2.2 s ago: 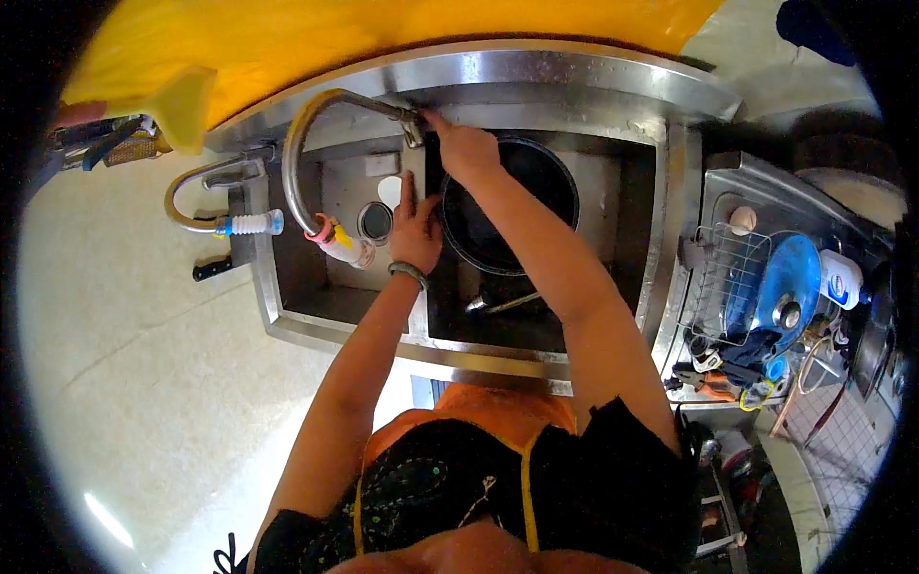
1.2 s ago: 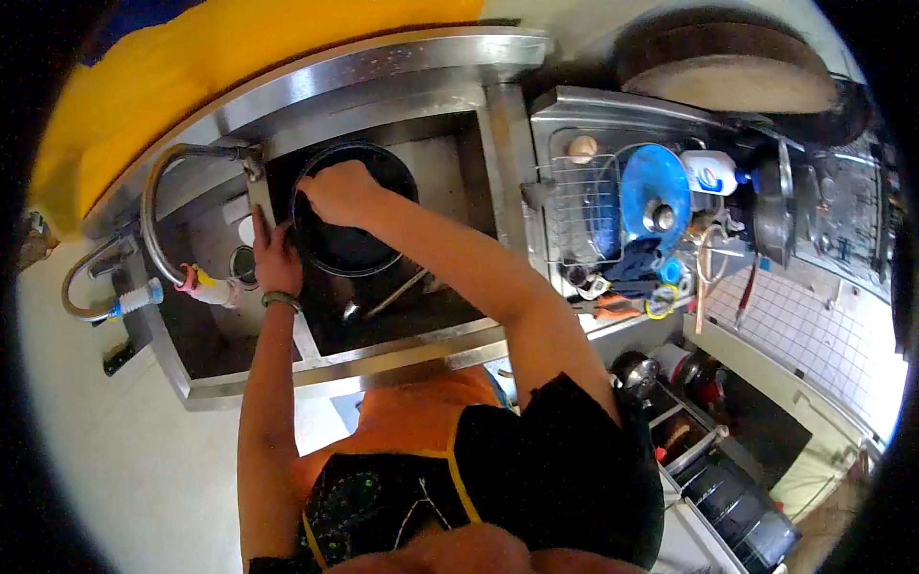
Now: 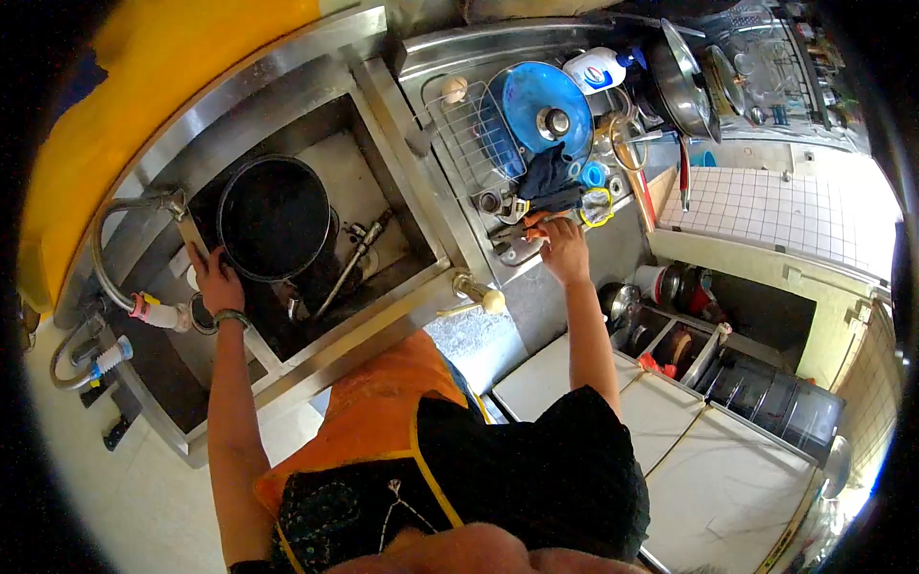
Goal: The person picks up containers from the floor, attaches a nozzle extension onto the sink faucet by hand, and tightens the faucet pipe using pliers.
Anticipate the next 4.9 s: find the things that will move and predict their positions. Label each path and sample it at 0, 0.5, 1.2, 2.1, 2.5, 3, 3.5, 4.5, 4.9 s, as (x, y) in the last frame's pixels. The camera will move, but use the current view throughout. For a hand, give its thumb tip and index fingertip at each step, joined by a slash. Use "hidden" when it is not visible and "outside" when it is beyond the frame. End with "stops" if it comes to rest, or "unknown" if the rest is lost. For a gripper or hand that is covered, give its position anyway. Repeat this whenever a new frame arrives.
orange-handled pliers: (528, 230) (552, 223) (214, 166) (166, 175) (158, 189) (210, 205) (159, 188) (165, 188) (142, 176)
right hand: (550, 239)/(547, 226) (565, 237)/(566, 226) (192, 173)/(198, 165) (154, 192)/(159, 172) (159, 209)/(153, 180) (198, 220)/(202, 208) (158, 192)/(161, 183) (159, 194)/(164, 178) (129, 186)/(137, 164)

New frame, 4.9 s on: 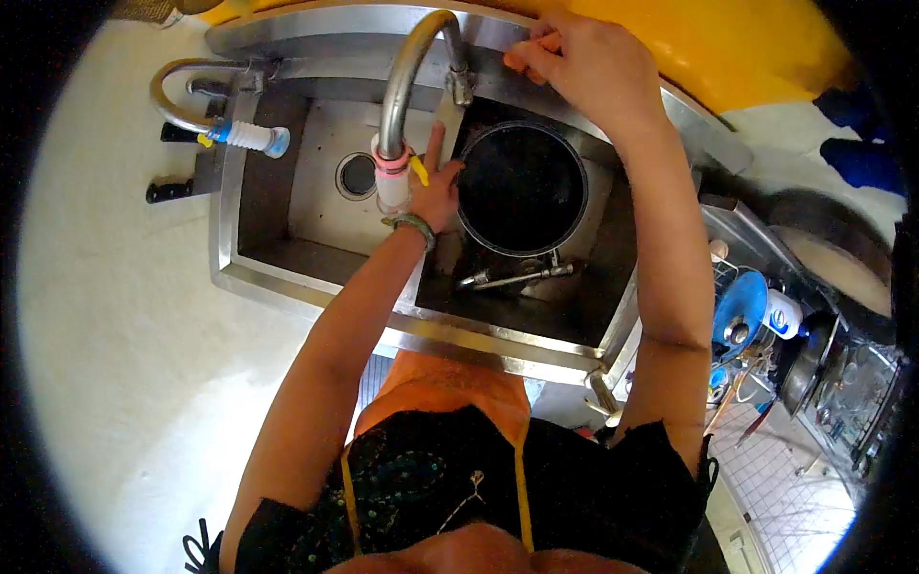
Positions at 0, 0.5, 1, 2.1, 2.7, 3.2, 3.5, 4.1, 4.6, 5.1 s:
orange-handled pliers: (531, 53) outside (379, 48) (406, 53) outside (692, 416) (690, 432) (678, 405) (695, 400) (656, 390)
left hand: (448, 182)/(460, 164) (443, 186)/(435, 138) (447, 183)/(441, 147) (441, 186)/(450, 174) (472, 180)/(458, 138) (352, 189)/(372, 155) (410, 150)/(442, 143) (408, 186)/(412, 158) (366, 262)/(364, 244) (414, 311)/(412, 291)
right hand: (525, 48)/(546, 40) outside (351, 15)/(380, 10) (389, 30)/(410, 24) outside (733, 447)/(728, 424) (714, 463)/(709, 444) (690, 433)/(687, 415) (688, 427)/(686, 418) (681, 408)/(675, 397)

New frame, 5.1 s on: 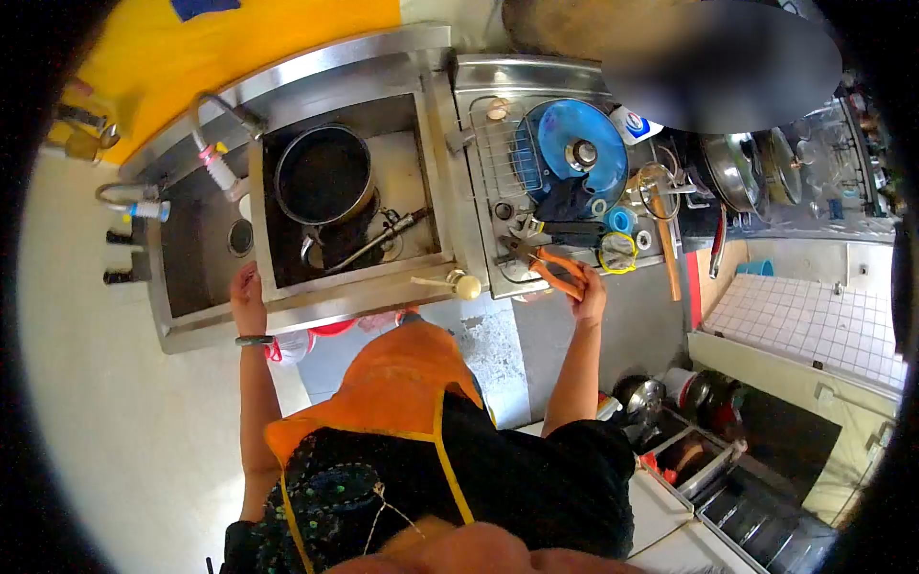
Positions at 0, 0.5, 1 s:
left hand: (255, 276)/(252, 264) (324, 453)/(315, 447) (400, 519)/(411, 519)
right hand: (588, 265)/(576, 260) (560, 269)/(583, 258) (290, 377)/(295, 355)

